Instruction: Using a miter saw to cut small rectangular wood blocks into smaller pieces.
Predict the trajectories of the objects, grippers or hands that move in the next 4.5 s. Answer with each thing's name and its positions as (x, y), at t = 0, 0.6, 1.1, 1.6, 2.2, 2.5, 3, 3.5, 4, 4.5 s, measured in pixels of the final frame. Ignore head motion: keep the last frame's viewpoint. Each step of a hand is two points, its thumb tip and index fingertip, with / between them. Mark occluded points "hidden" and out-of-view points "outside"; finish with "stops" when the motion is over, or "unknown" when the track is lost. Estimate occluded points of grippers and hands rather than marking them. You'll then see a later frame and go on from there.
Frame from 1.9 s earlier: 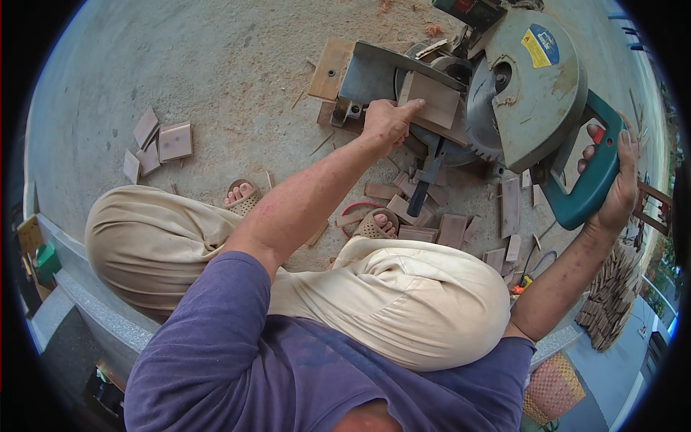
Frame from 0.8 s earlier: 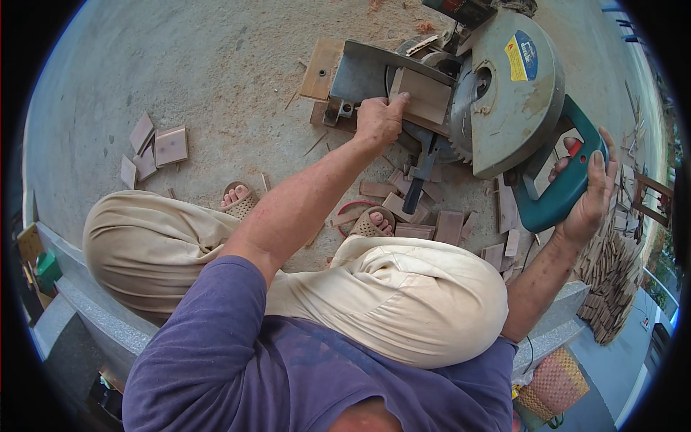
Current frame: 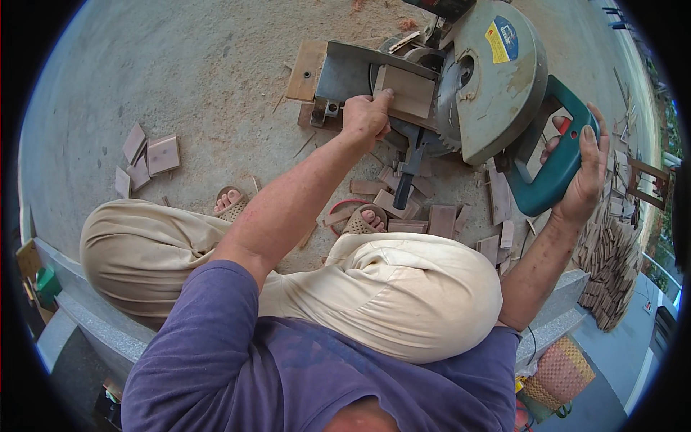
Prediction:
miter saw with teal handle: (497, 84) (507, 63) (503, 27) (509, 32) (509, 32) (509, 32) (509, 32) (509, 32) (518, 41) (504, 78)
longer brown wood board: (416, 119) (434, 119) (433, 112) (439, 107) (441, 105) (442, 106) (436, 103) (438, 105) (438, 112) (432, 118)
left hand: (391, 91)/(387, 110) (392, 92)/(385, 115) (395, 94)/(377, 112) (397, 94)/(380, 105) (400, 96)/(381, 106) (399, 98)/(389, 125) (392, 93)/(383, 116) (394, 92)/(385, 114) (387, 91)/(378, 108) (392, 93)/(384, 109)
right hand: (587, 129)/(586, 105) (608, 85)/(590, 66) (602, 111)/(592, 97) (419, 130)/(435, 113) (418, 124)/(437, 109) (418, 126)/(438, 111) (411, 126)/(430, 110) (415, 126)/(434, 107) (621, 82)/(599, 68) (599, 103)/(584, 78)

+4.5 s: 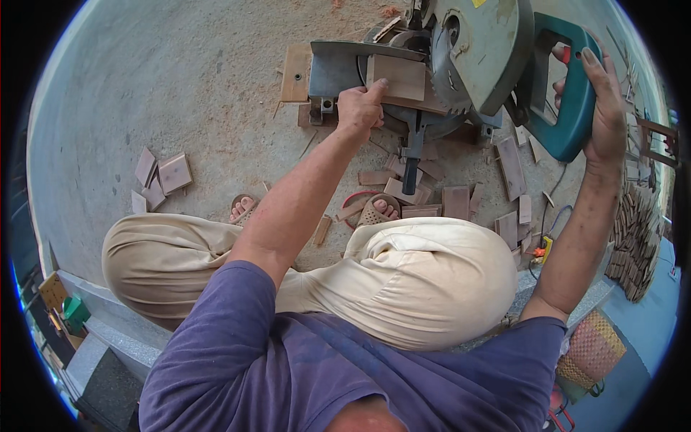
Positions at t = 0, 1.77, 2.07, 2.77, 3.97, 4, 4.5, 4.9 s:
miter saw with teal handle: (488, 45) (496, 54) (481, 37) (491, 16) (480, 61) (480, 62) (477, 67) (473, 71)
longer brown wood board: (430, 99) (434, 94) (427, 92) (430, 92) (407, 102) stops
right hand: (587, 53)/(569, 31) (600, 46)/(578, 33) unknown

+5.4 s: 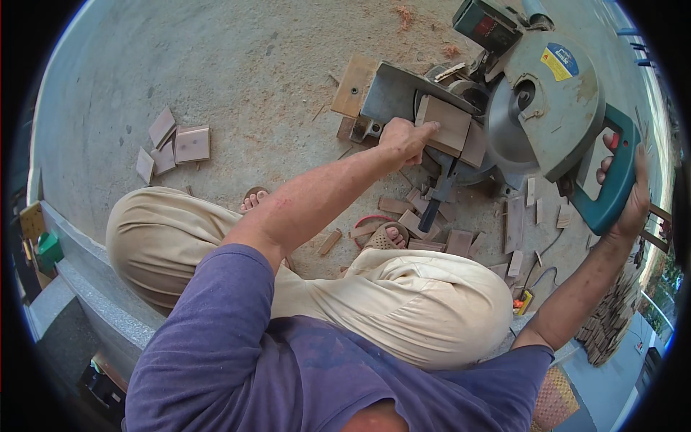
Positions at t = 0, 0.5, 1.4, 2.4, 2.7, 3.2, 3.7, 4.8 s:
miter saw with teal handle: (548, 103) (551, 96) (557, 81) stops
light wood block with tongue edge: (444, 123) (430, 137) (80, 338) (236, 196) (239, 204) (235, 206) (231, 199) (226, 206)
longer brown wood board: (443, 147) (422, 149) (126, 343) hidden hidden hidden hidden hidden
pinkish grooved wood block: hidden hidden (131, 356) (197, 243) (231, 231) (232, 218) (227, 207) (224, 208)
small brown wood block: hidden hidden (221, 233) (221, 233) (221, 233) (212, 229) (208, 212) (215, 219)
left hand: (439, 128)/(424, 149) (423, 133)/(418, 132) (51, 337)/(64, 314) (185, 249)/(183, 247) (221, 245)/(220, 250) (222, 232)/(219, 234) (217, 223)/(217, 213) (214, 247)/(211, 239)

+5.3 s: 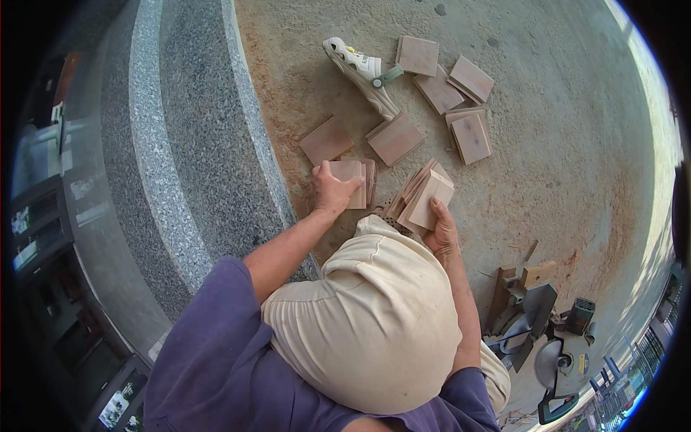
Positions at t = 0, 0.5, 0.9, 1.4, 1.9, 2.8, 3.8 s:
light wood block with tongue edge: (431, 200) (396, 177) (394, 175) (427, 182) (415, 171) (456, 157) (483, 166)
pinkish rectangular wood block: (345, 184) (359, 172) (352, 166) (325, 152) (365, 161) (429, 170) (466, 135)
reddish-brown wood block: (326, 141) (326, 141) (326, 141) (326, 141) (372, 138) hidden hidden
flat brown wood block: (394, 139) (394, 139) (394, 139) (394, 139) (394, 139) (426, 138) (447, 128)
left hand: (362, 183)/(337, 170) (361, 176)/(344, 177) (351, 166)/(347, 154) (331, 165)/(308, 136) (359, 171)/(345, 152) (420, 166)/(416, 134) (450, 129)/(447, 122)
right hand: (433, 199)/(422, 187) (395, 171)/(388, 171) (392, 172)/(383, 171) (429, 181)/(420, 171) (418, 169)/(412, 162) (455, 161)/(474, 138) (489, 170)/(467, 146)

